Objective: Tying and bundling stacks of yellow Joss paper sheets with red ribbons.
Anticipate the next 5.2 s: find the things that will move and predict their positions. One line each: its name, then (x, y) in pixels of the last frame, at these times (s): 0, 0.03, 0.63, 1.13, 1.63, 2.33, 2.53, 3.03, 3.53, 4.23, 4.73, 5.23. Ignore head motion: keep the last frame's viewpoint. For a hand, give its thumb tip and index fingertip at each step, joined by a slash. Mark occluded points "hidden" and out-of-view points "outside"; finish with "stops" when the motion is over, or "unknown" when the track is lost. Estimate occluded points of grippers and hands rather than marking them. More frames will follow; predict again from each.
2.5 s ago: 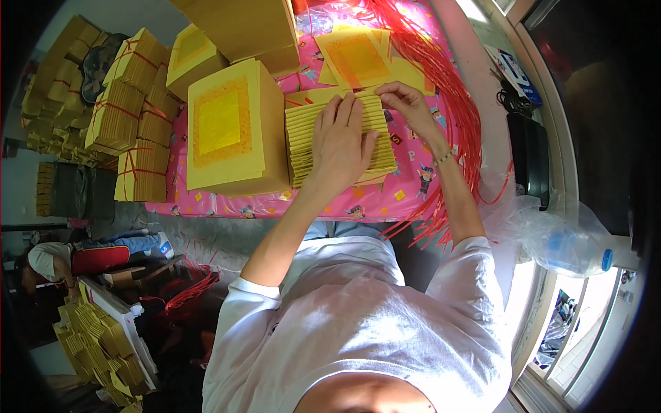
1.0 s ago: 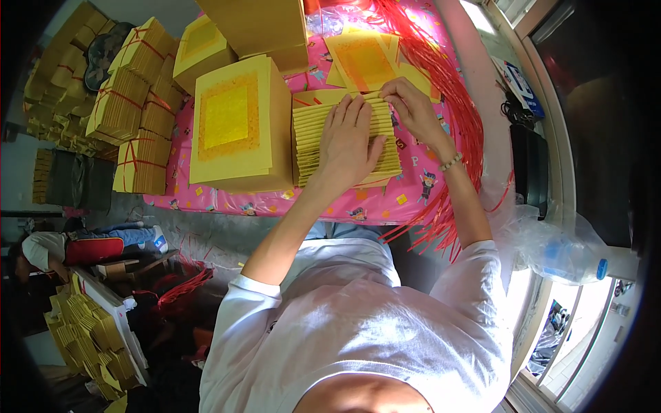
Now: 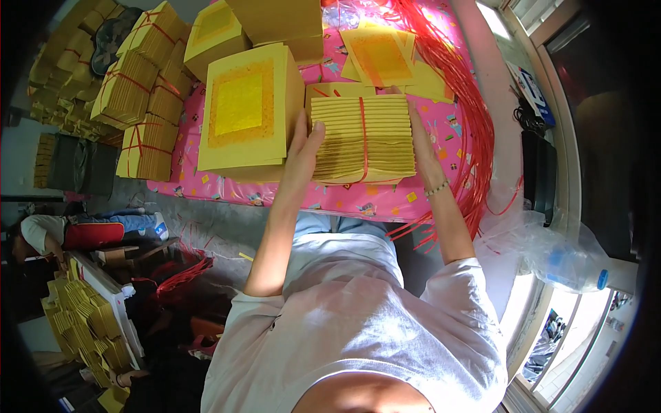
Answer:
yellow joss paper bundle tied with red ribbon: (364, 138) (364, 138) (365, 138) (364, 138) (370, 119) (367, 138) (364, 114) (354, 135) (362, 141) stops
left hand: (321, 122)/(312, 108) (315, 119)/(312, 109) (301, 111)/(312, 101) (302, 112)/(315, 103) (287, 98)/(313, 87) (334, 124)/(322, 107) (343, 136)/(308, 100) (331, 139)/(301, 119) (341, 125)/(314, 107) (335, 109)/(329, 101) (330, 103)/(333, 105) (329, 101)/(334, 104)
right hand: (412, 96)/(393, 88) (413, 98)/(394, 88) (413, 100)/(396, 91) (418, 100)/(397, 96) (436, 98)/(403, 96) (416, 117)/(402, 106) (411, 135)/(418, 90) (396, 148)/(412, 106) (401, 103)/(394, 92) (399, 108)/(397, 94) (400, 106)/(389, 101) (399, 104)/(391, 100)

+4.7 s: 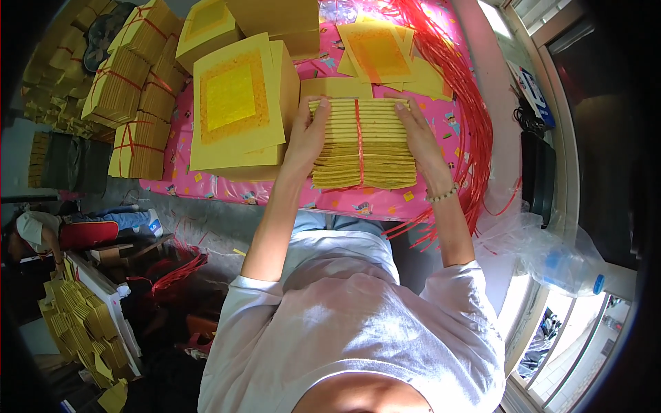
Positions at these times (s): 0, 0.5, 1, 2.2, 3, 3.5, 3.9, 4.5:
yellow joss paper bundle tied with red ribbon: (362, 141) (361, 141) (360, 142) (364, 141) (365, 139) (389, 128) (349, 86) (110, 149)
left hand: (326, 100)/(329, 102) (325, 99)/(330, 101) (325, 101)/(330, 102) (311, 110)/(308, 98) (300, 129)/(311, 110) (321, 127)/(319, 103) (330, 170)/(242, 95) (87, 194)/(109, 162)
right hand: (398, 104)/(387, 98) (397, 102)/(388, 97) (400, 100)/(388, 104) (419, 102)/(401, 94) (434, 155)/(419, 129) (414, 169)/(421, 149) (433, 88)/(434, 55) (179, 101)/(175, 83)

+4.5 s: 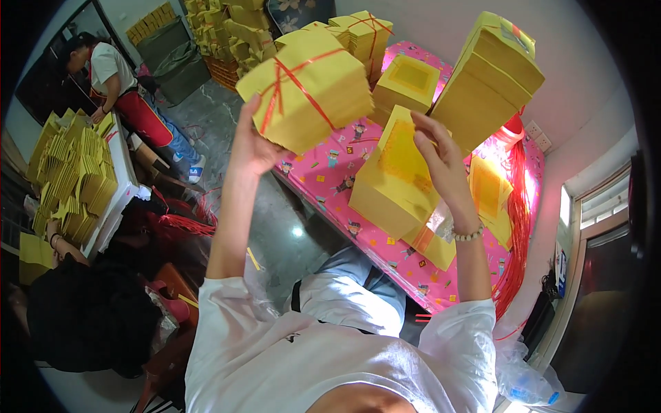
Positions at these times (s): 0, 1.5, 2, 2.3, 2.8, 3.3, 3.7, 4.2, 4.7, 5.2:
yellow joss paper bundle tied with red ribbon: (306, 93) (265, 79) stops
left hand: (254, 96)/(284, 97) (234, 94)/(229, 101) (385, 200)/(387, 168) (381, 199)/(386, 169) (384, 199)/(386, 174) (385, 205)/(392, 179) (391, 205)/(396, 194) (393, 200)/(394, 194) (394, 198)/(393, 194) (411, 197)/(409, 184)
right hand: (419, 136)/(413, 118) (432, 193)/(437, 173) (439, 125)/(442, 115) (444, 135)/(444, 132) (447, 141)/(447, 136) (450, 161)/(452, 152) (419, 222)/(427, 210) (422, 209)/(423, 210) (422, 207)/(423, 209) (428, 192)/(429, 189)

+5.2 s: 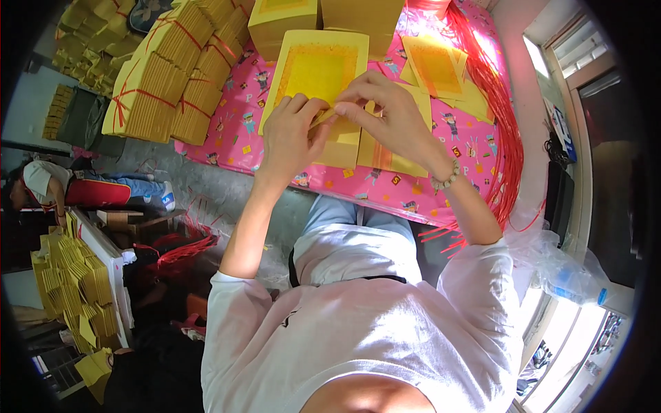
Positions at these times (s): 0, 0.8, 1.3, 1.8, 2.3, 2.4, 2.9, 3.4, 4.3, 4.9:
thin batch of yellow gold-foil joss sheets: (318, 78) (329, 76) (330, 77) stops
left hand: (336, 123)/(325, 110) (323, 77)/(323, 83) (327, 83)/(327, 83) stops
right hand: (345, 109)/(349, 104) (322, 100)/(340, 63) (325, 104)/(343, 68) (332, 101)/(345, 69) unknown

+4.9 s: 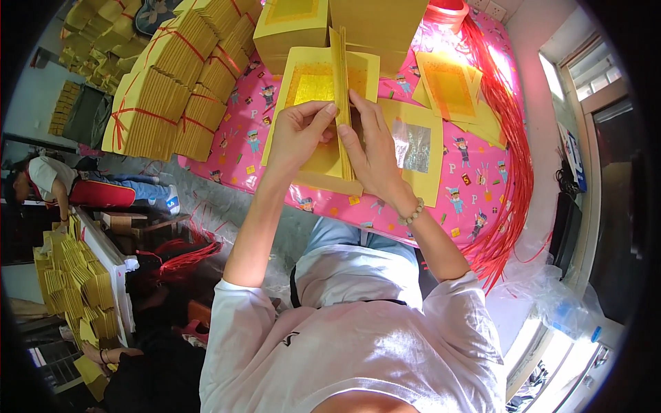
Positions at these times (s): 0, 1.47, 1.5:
thin batch of yellow gold-foil joss sheets: (342, 102) (329, 98) (328, 95)
left hand: (334, 108)/(339, 107) (318, 91)/(318, 85) (310, 87)/(310, 79)
right hand: (343, 128)/(356, 94) (346, 77)/(359, 77) (347, 76)/(357, 73)

